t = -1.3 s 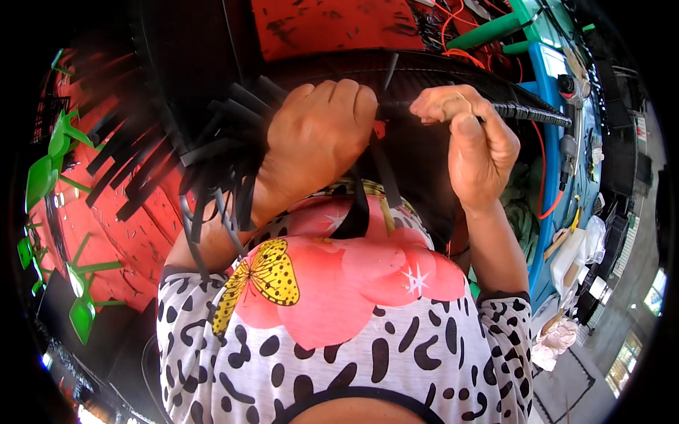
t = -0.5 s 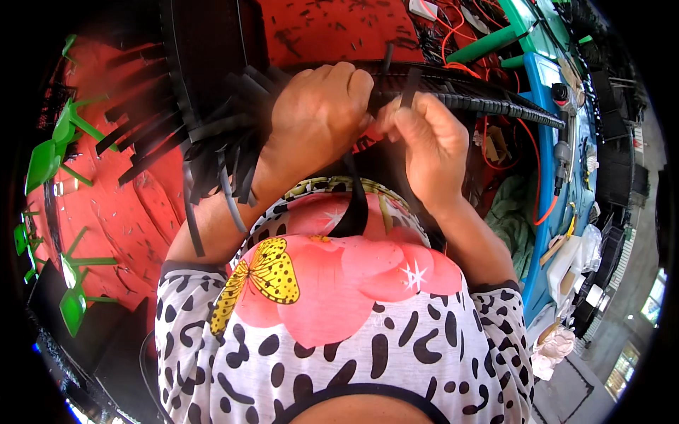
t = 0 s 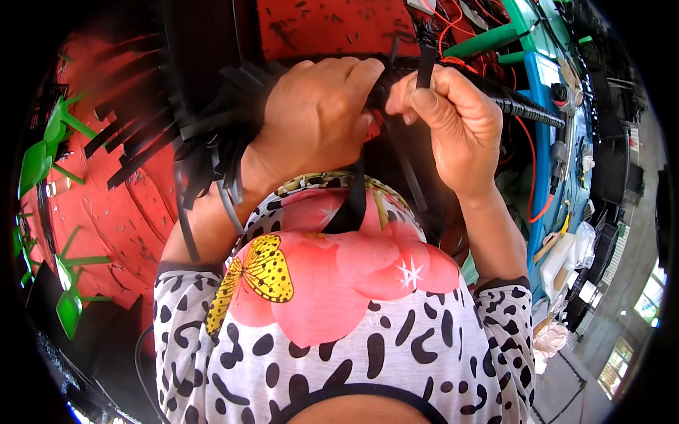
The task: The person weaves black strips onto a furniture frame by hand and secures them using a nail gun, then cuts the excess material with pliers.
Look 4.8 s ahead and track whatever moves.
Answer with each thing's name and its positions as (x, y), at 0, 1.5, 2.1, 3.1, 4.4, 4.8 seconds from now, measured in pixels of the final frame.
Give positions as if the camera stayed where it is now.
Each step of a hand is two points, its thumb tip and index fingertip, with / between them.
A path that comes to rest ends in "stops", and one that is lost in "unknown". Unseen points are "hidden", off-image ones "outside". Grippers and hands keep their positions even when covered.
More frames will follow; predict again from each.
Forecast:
grey pneumatic nail gun: (560, 127) (560, 127) (560, 127) hidden (474, 102) (447, 94)
black weaving strip: (425, 69) (395, 75) (364, 64) (362, 87) hidden hidden
left hand: (359, 110)/(376, 72) (354, 92)/(354, 92) (347, 115)/(372, 94) (325, 134)/(351, 116) (355, 126)/(370, 108) (370, 129)/(385, 111)
right hand: (407, 91)/(405, 99) (379, 85)/(383, 75) (363, 83)/(376, 86) (523, 71)/(517, 64) (507, 180)/(505, 174) (489, 159)/(486, 160)

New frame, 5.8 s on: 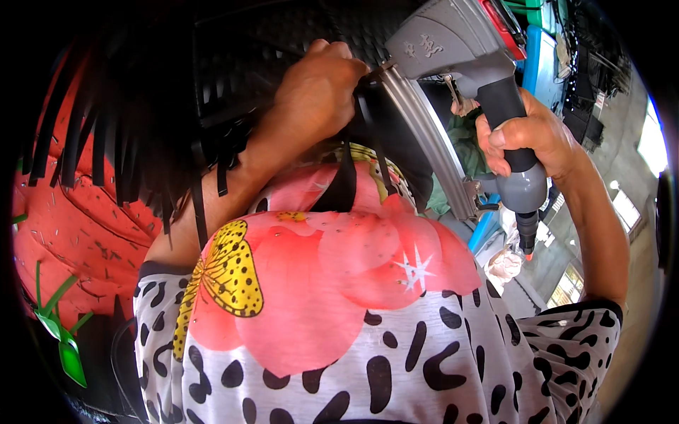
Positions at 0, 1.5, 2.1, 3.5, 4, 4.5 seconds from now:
grey pneumatic nail gun: (480, 85) (552, 101) stops
black weaving strip: (377, 146) (327, 125) (382, 35) (388, 42) hidden hidden
left hand: (342, 85)/(361, 64) (293, 74)/(307, 46) (318, 59)/(334, 35) (316, 65)/(323, 44) stops
right hand: (500, 134)/(496, 137) (325, 89)/(318, 78) (378, 36)/(372, 73) (355, 49)/(367, 55) (298, 12)/(323, 14) (292, 30)/(306, 33)

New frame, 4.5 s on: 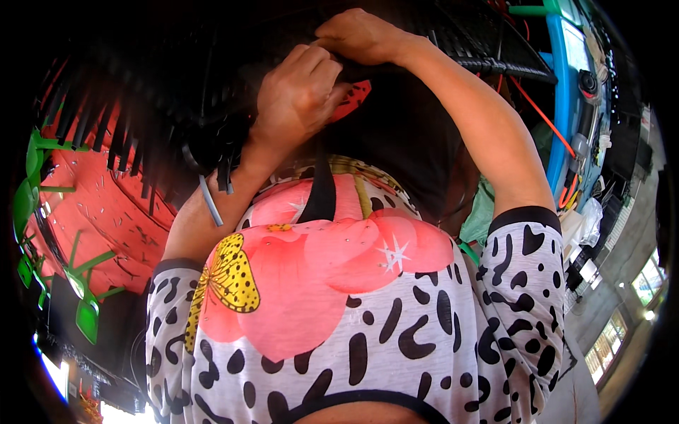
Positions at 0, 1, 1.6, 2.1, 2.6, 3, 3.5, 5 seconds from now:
grey pneumatic nail gun: (585, 114) (585, 114) (585, 114) (585, 114) (594, 113) (525, 111) (491, 102) (492, 108)
orange air hose: (543, 117) (543, 117) (543, 117) (543, 117) (543, 117) (485, 155) (459, 197) (456, 206)
left hand: (338, 82)/(337, 66) (340, 78)/(348, 62) (342, 73)/(346, 59) (336, 90)/(336, 71) (330, 94)/(331, 74) (343, 86)/(353, 64) (377, 87)/(390, 68) (397, 93)/(402, 72)
right hand: (315, 46)/(332, 48) (325, 45)/(328, 47) (536, 47)/(533, 37) (594, 107)/(607, 118) (592, 121)/(597, 122) (550, 154)/(551, 143) (506, 166)/(503, 150) (504, 151)/(510, 164)

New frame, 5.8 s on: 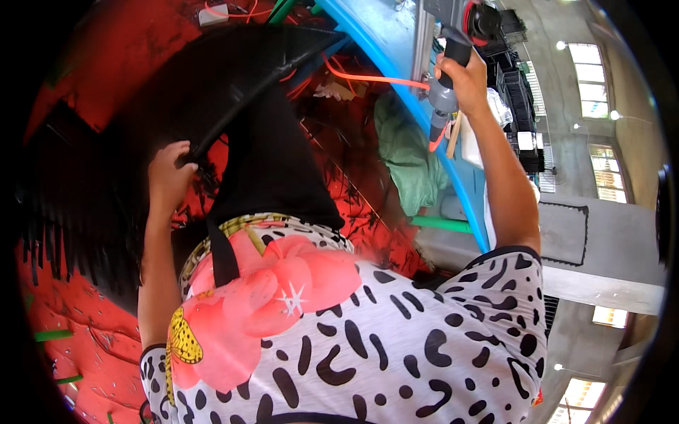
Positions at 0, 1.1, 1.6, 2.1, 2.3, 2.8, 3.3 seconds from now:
grey pneumatic nail gun: (451, 42) (643, 160) (588, 74) (531, 53) (547, 46) (546, 60) (515, 172)
orange air hose: (371, 78) (460, 36) (408, 52) (371, 81) (358, 49) (424, 103) (407, 150)
left hand: (190, 163)/(187, 144) (167, 164)/(164, 146) (208, 133)/(199, 98) (353, 82)/(366, 66) (316, 102)/(311, 66) (255, 141)/(253, 108) (253, 175)/(259, 140)
right hand: (439, 58)/(439, 52) (618, 139)/(617, 127) (556, 63)/(554, 48) (493, 70)/(490, 46) (536, 67)/(519, 45) (545, 52)/(543, 52) (517, 182)/(514, 176)

